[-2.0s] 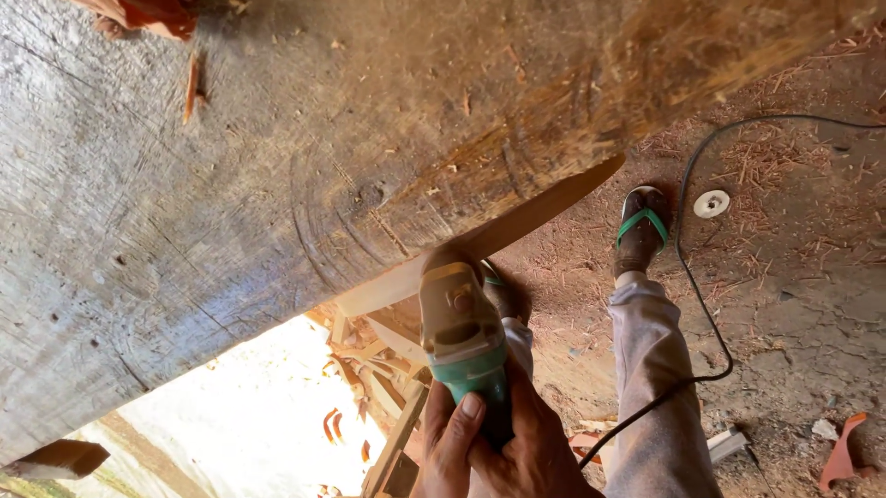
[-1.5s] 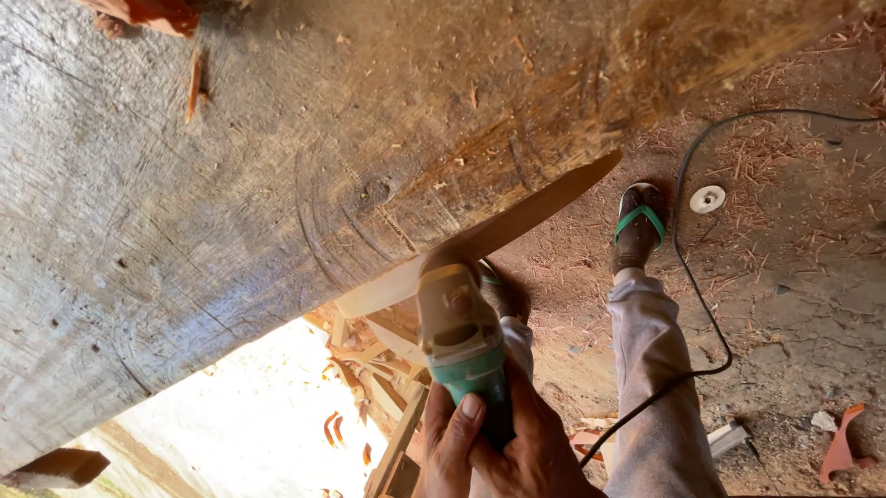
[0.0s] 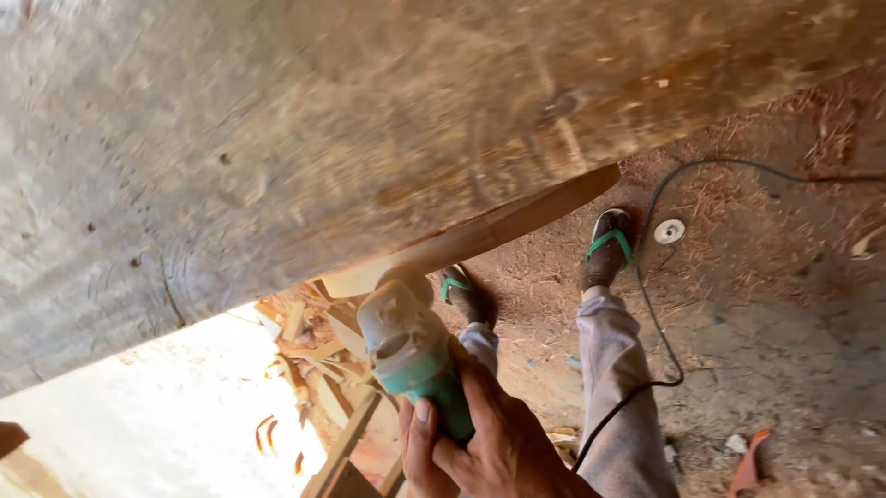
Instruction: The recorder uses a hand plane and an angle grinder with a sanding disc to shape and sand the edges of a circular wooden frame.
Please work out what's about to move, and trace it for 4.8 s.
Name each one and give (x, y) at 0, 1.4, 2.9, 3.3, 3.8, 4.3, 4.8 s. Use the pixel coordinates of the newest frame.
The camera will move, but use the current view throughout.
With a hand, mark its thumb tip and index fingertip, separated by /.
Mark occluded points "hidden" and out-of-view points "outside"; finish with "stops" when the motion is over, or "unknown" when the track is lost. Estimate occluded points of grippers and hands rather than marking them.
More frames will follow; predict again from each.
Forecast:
green angle grinder with sanding disc: (411, 357) (412, 353) (348, 358) (465, 327) (522, 320) (408, 354) (332, 355)
left hand: (413, 411)/(420, 369) (428, 397)/(428, 344) (366, 397)/(386, 348) (478, 373)/(460, 311) (526, 362)/(515, 315) (413, 403)/(426, 348) (328, 393)/(365, 344)
right hand: (435, 430)/(446, 341) (422, 419)/(430, 345) (348, 429)/(359, 341) (468, 395)/(479, 339) (539, 382)/(545, 330) (419, 426)/(433, 348) (325, 423)/(347, 340)

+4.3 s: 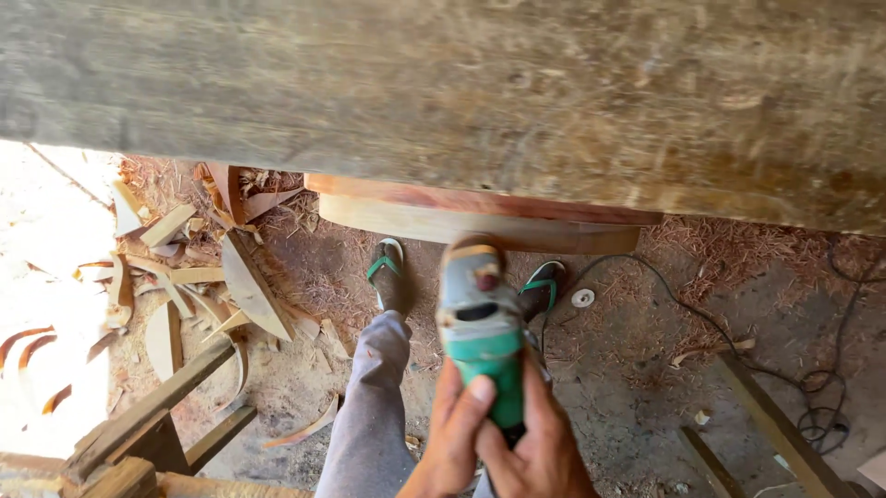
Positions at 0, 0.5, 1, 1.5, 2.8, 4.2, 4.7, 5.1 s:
green angle grinder with sanding disc: (483, 332) (390, 303) (458, 305) (555, 312) (568, 331) (509, 330) (542, 328) (618, 325)
left hand: (487, 385)/(487, 331) (376, 346)/(413, 304) (449, 354)/(466, 304) (552, 353)/(551, 297) (581, 384)/(549, 330) (512, 386)/(494, 333) (559, 377)/(531, 308) (637, 370)/(614, 318)
right hand: (487, 411)/(521, 335) (373, 380)/(432, 294) (444, 385)/(492, 309) (544, 400)/(578, 327) (594, 414)/(596, 340) (528, 418)/(542, 333) (544, 411)/(563, 334) (616, 408)/(618, 334)

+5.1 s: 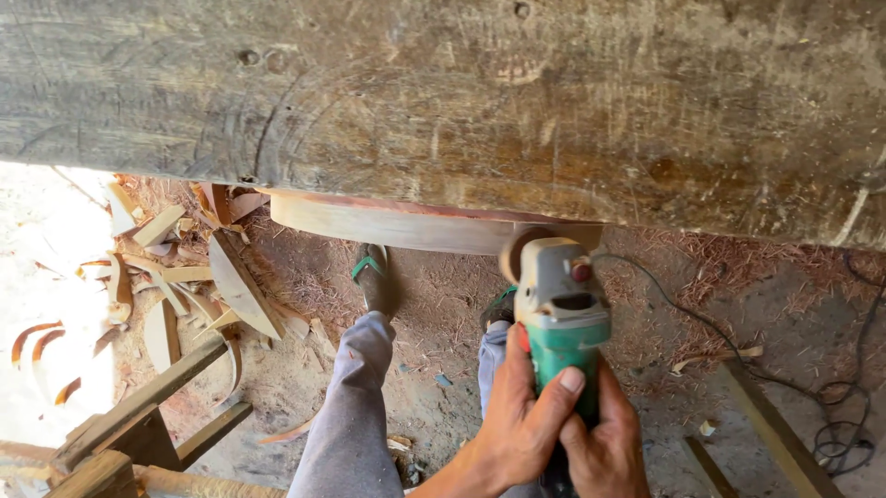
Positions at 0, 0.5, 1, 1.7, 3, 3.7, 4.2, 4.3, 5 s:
green angle grinder with sanding disc: (562, 329) (430, 320) (567, 313) (552, 310) (494, 316) (617, 317) (407, 323) (404, 322) (563, 323)
left hand: (571, 377)/(558, 323) (437, 370)/(430, 310) (584, 361)/(551, 298) (578, 365)/(541, 301) (513, 371)/(482, 307) (637, 356)/(605, 313) (418, 380)/(414, 319) (410, 375)/(408, 311) (577, 367)/(555, 313)
right hand: (556, 415)/(571, 338) (453, 400)/(460, 300) (584, 390)/(579, 322) (569, 388)/(554, 321) (516, 391)/(514, 315) (623, 388)/(616, 331) (424, 406)/(442, 307) (418, 408)/(438, 309) (567, 400)/(564, 338)

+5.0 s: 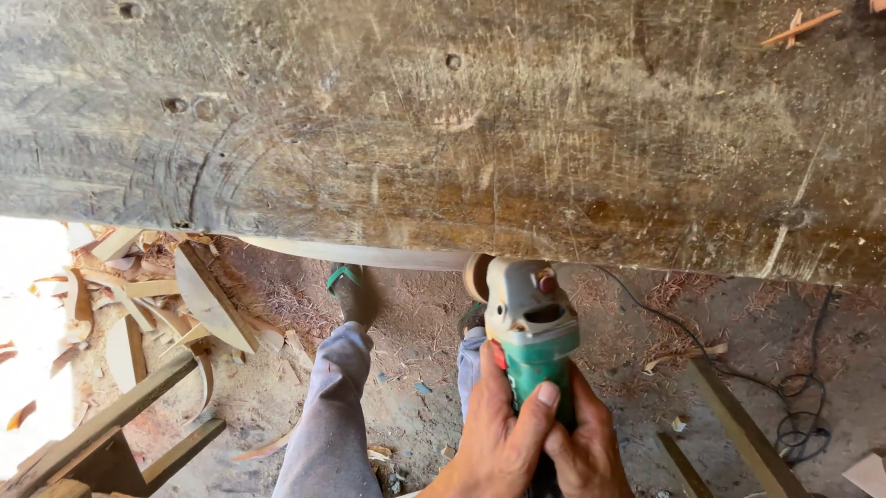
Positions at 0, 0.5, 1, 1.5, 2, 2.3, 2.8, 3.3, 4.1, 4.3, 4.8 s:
green angle grinder with sanding disc: (533, 340) (565, 348) (535, 338) (570, 338) (420, 343) (507, 343) (568, 342) (363, 348) (372, 337) (406, 341) (491, 334)
left hand: (545, 388)/(525, 330) (577, 394)/(553, 337) (551, 380)/(516, 311) (590, 379)/(562, 323) (435, 398)/(417, 331) (519, 392)/(494, 318) (578, 386)/(553, 334) (363, 408)/(371, 338) (365, 401)/(381, 327) (405, 401)/(401, 321) (505, 395)/(482, 322)
right hand: (538, 420)/(537, 352) (570, 411)/(571, 354) (547, 415)/(543, 341) (573, 407)/(569, 344) (432, 432)/(448, 338) (511, 418)/(515, 347) (572, 417)/(572, 349) (357, 434)/(389, 348) (365, 424)/(406, 339) (400, 422)/(436, 338) (496, 414)/(509, 340)

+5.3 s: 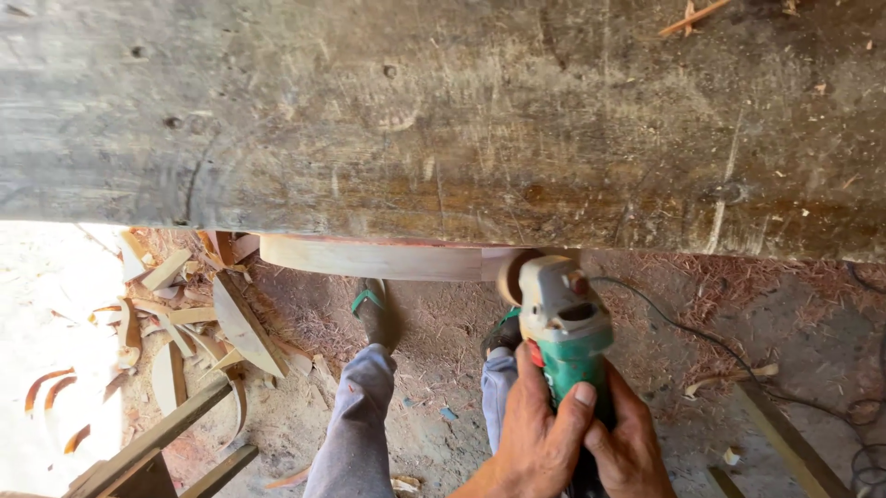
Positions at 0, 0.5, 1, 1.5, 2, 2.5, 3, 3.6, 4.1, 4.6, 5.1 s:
green angle grinder with sanding disc: (563, 340) (440, 353) (394, 353) (535, 347) (639, 370) (657, 429) (522, 402) (330, 338) (420, 347) (490, 352) (392, 355)
left hand: (585, 386)/(559, 332) (435, 414)/(434, 351) (393, 413)/(408, 345) (545, 403)/(523, 332) (476, 318)/(510, 283) (388, 262)/(420, 241) (301, 242)/(362, 222) (321, 380)/(362, 347) (408, 387)/(432, 353) (475, 392)/(488, 346) (388, 400)/(402, 362)
right hand: (585, 422)/(573, 352) (433, 433)/(462, 363) (384, 433)/(422, 348) (538, 430)/(546, 359) (635, 436)/(625, 380) (620, 495)/(633, 431) (497, 477)/(524, 414) (307, 405)/(353, 322) (407, 420)/(450, 342) (487, 425)/(520, 358) (371, 419)/(411, 340)

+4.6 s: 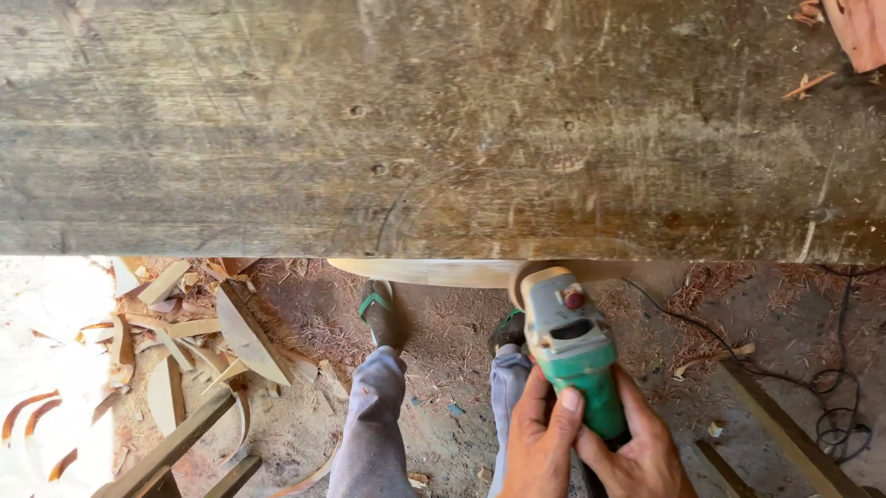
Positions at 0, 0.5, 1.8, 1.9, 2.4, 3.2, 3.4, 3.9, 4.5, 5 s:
green angle grinder with sanding disc: (572, 353) (474, 360) (586, 363) (593, 364) (575, 369) (511, 356) (548, 353) (653, 357) (539, 349) (672, 341)
left hand: (574, 392)/(570, 347) (473, 403)/(472, 366) (583, 413)/(570, 358) (592, 415)/(575, 356) (559, 428)/(560, 363) (506, 406)/(510, 358) (548, 403)/(543, 349) (667, 402)/(643, 350) (598, 412)/(581, 371) (693, 397)/(645, 342)
right hand: (575, 422)/(592, 357) (473, 423)/(498, 344) (592, 441)/(613, 371) (598, 439)/(616, 375) (589, 427)/(615, 383) (504, 424)/(541, 355) (542, 418)/(564, 354) (644, 422)/(644, 366) (588, 419)/(582, 346) (700, 405)/(676, 339)

